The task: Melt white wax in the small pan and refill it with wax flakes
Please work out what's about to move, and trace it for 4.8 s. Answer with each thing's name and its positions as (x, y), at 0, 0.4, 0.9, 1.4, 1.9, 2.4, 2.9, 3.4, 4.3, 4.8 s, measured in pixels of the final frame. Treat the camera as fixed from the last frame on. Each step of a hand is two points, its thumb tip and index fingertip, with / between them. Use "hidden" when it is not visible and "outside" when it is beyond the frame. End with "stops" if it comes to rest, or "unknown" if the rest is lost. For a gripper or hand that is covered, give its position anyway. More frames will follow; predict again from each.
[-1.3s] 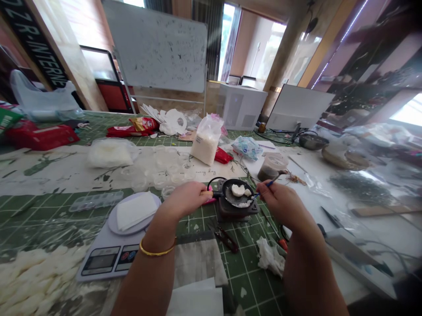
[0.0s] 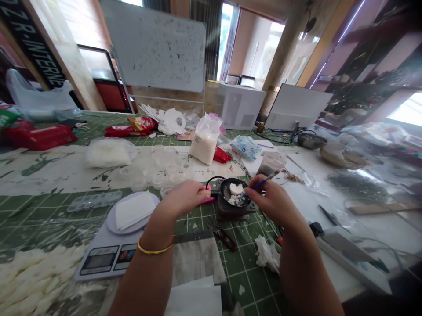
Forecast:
thin blue stirring tool: (258, 185) (252, 191) (255, 186) (251, 184) stops
right hand: (248, 188)/(249, 189) (248, 188)/(247, 196) (254, 181)/(251, 189) (251, 181)/(248, 189) (247, 182)/(245, 194) stops

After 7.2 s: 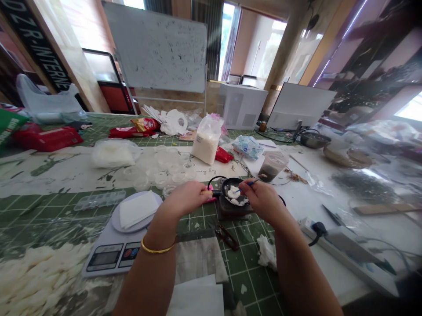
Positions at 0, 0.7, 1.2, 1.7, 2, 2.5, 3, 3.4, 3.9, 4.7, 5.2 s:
thin blue stirring tool: (249, 185) (248, 185) (255, 184) (248, 185) (248, 185) (254, 183) (248, 185) (248, 184) (253, 184) (255, 181) (261, 180)
right hand: (245, 184)/(244, 192) (245, 183)/(243, 193) (246, 183)/(245, 191) (245, 183)/(243, 192) (244, 183)/(243, 192) (245, 183)/(245, 193) (243, 184)/(242, 192) (243, 184)/(242, 192) (243, 183)/(242, 192) (245, 183)/(243, 186) (255, 176)/(250, 183)

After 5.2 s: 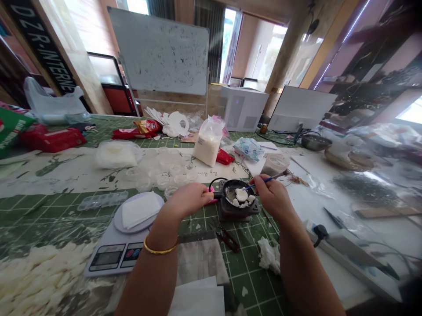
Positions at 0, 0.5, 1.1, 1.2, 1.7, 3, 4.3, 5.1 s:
thin blue stirring tool: (262, 182) (258, 186) (265, 187) (263, 190) (255, 191) (255, 186) (259, 195) (247, 194)
right hand: (256, 178)/(251, 185) (255, 179)/(257, 184) (267, 186)/(265, 187) (264, 188)/(261, 189) (257, 188)/(252, 189) (256, 185)/(251, 190) (263, 188)/(259, 195) (250, 193)/(245, 196)

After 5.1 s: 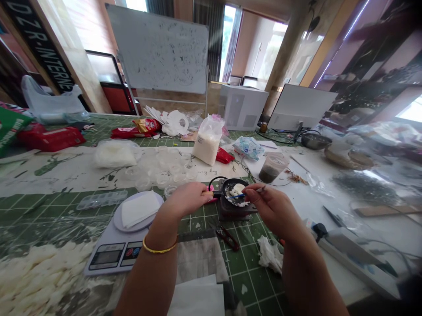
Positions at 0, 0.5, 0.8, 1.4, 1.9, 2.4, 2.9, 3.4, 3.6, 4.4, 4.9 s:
thin blue stirring tool: (247, 193) (248, 197) (256, 195) (256, 191) (256, 192) (255, 196) (253, 191) (256, 186) (255, 189) stops
right hand: (250, 192)/(245, 195) (248, 195)/(244, 197) (258, 192)/(254, 195) (260, 187)/(257, 191) (257, 190)/(253, 193) (256, 191)/(254, 198) (255, 188)/(252, 194) (258, 182)/(254, 184) (256, 184)/(251, 187) (258, 185)/(254, 191) (255, 187)/(252, 194)

